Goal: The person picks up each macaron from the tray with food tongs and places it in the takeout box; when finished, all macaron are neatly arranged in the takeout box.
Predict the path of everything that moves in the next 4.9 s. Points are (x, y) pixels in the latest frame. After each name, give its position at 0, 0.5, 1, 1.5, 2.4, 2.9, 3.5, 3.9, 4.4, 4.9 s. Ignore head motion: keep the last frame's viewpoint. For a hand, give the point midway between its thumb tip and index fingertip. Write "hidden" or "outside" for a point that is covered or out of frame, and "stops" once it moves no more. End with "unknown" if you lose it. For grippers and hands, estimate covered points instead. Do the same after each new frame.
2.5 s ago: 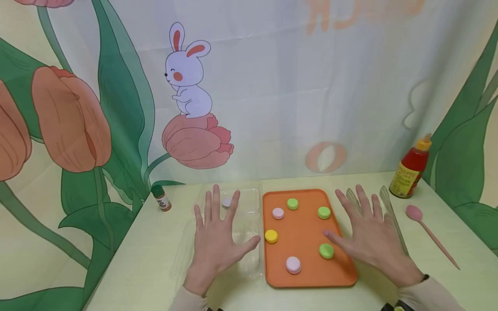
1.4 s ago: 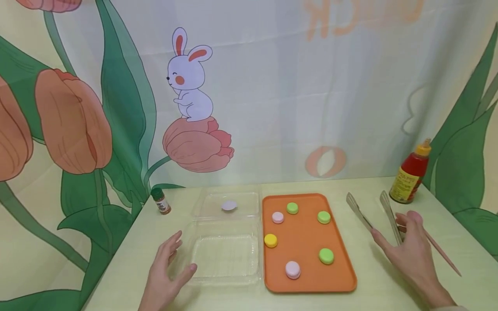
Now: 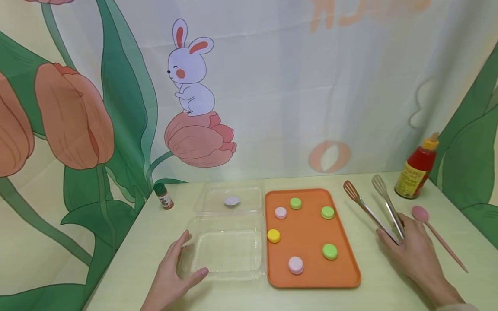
metal food tongs: (380, 213) (359, 220) (352, 228) (348, 230) (347, 232) (346, 224) (315, 220) (277, 220) (244, 229) (229, 238)
green macaron: (328, 213) (328, 213) (328, 213) (325, 213) (324, 213) (322, 205) (291, 200) (251, 204) (219, 219) (210, 234)
right hand: (375, 218) (357, 224) (351, 232) (348, 234) (348, 241) (345, 235) (318, 230) (284, 227) (257, 233) (243, 243)

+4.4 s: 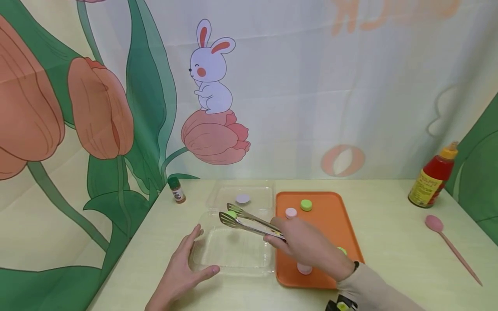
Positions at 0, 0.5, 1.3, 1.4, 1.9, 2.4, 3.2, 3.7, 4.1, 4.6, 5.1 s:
metal food tongs: (257, 225) (242, 234) (242, 233) (244, 232) (257, 217) (294, 196) (334, 207) (331, 231) (323, 241) (316, 242) (315, 241)
green macaron: (231, 215) (221, 230) (223, 236) stops
right hand: (268, 231) (254, 240) (254, 238) (256, 238) (269, 228) (300, 210) (337, 216) (335, 239) (328, 249) (321, 248) (321, 248)

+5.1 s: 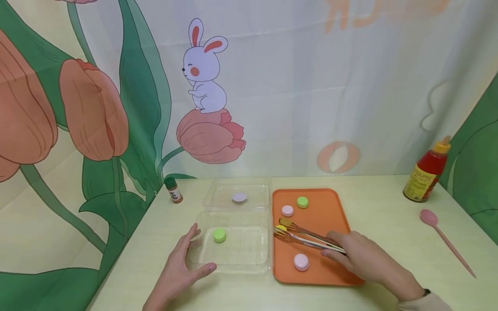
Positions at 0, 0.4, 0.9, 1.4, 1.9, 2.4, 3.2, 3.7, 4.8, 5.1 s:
metal food tongs: (311, 238) (318, 235) (316, 224) (293, 219) (270, 228) (262, 230) (263, 231) (278, 215) (315, 208) (315, 213)
yellow macaron: (281, 230) (288, 223) (285, 210) (263, 207) (242, 222) (238, 229) (235, 233) stops
right hand: (317, 244) (323, 241) (321, 231) (303, 228) (284, 232) (276, 235) (276, 235) (290, 225) (320, 217) (319, 220)

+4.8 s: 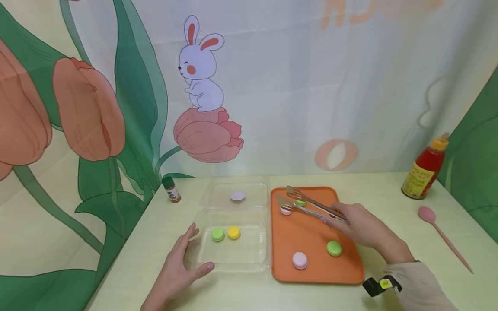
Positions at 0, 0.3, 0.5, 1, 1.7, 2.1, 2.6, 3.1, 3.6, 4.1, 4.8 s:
metal food tongs: (314, 206) (313, 212) (313, 213) (313, 215) (314, 213) (315, 204) (292, 214) (283, 227) (276, 229) (272, 229) (278, 223)
pink macaron: (286, 210) (286, 210) (286, 210) (286, 208) (288, 205) (287, 192) (263, 205) (254, 219) (251, 225) (249, 230) (248, 232)
right hand: (318, 216) (318, 219) (317, 220) (316, 221) (318, 220) (318, 213) (303, 222) (293, 230) (288, 232) (280, 230) (289, 229)

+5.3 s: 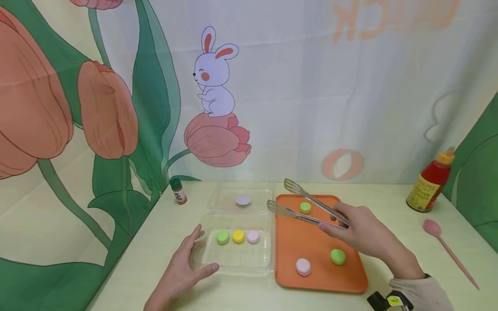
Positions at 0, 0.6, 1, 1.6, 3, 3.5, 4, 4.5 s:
metal food tongs: (311, 207) (332, 201) (364, 232) (378, 265) (374, 256) (338, 239) (283, 235) (254, 241)
green macaron: (338, 257) (338, 257) (338, 257) (338, 257) (337, 239) (301, 227) (250, 228) (224, 238)
right hand: (321, 220) (337, 210) (365, 234) (379, 265) (376, 259) (347, 244) (297, 237) (270, 243)

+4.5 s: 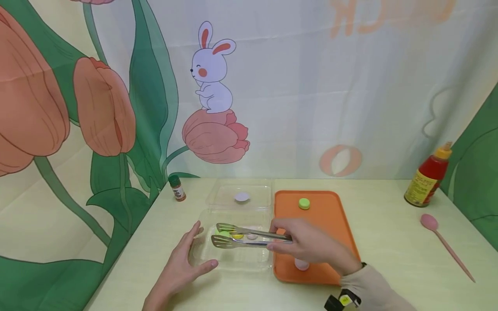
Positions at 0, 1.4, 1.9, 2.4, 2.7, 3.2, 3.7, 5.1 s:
metal food tongs: (253, 238) (246, 242) (275, 207) (317, 191) (331, 194) (331, 205) (327, 213) (328, 206)
green macaron: (223, 235) (219, 256) stops
green macaron: (304, 203) (304, 203) (304, 203) (304, 203) (304, 203) (304, 203) (304, 203) (306, 191)
right hand: (269, 239) (259, 241) (287, 213) (323, 198) (334, 201) (331, 210) (328, 218) (329, 212)

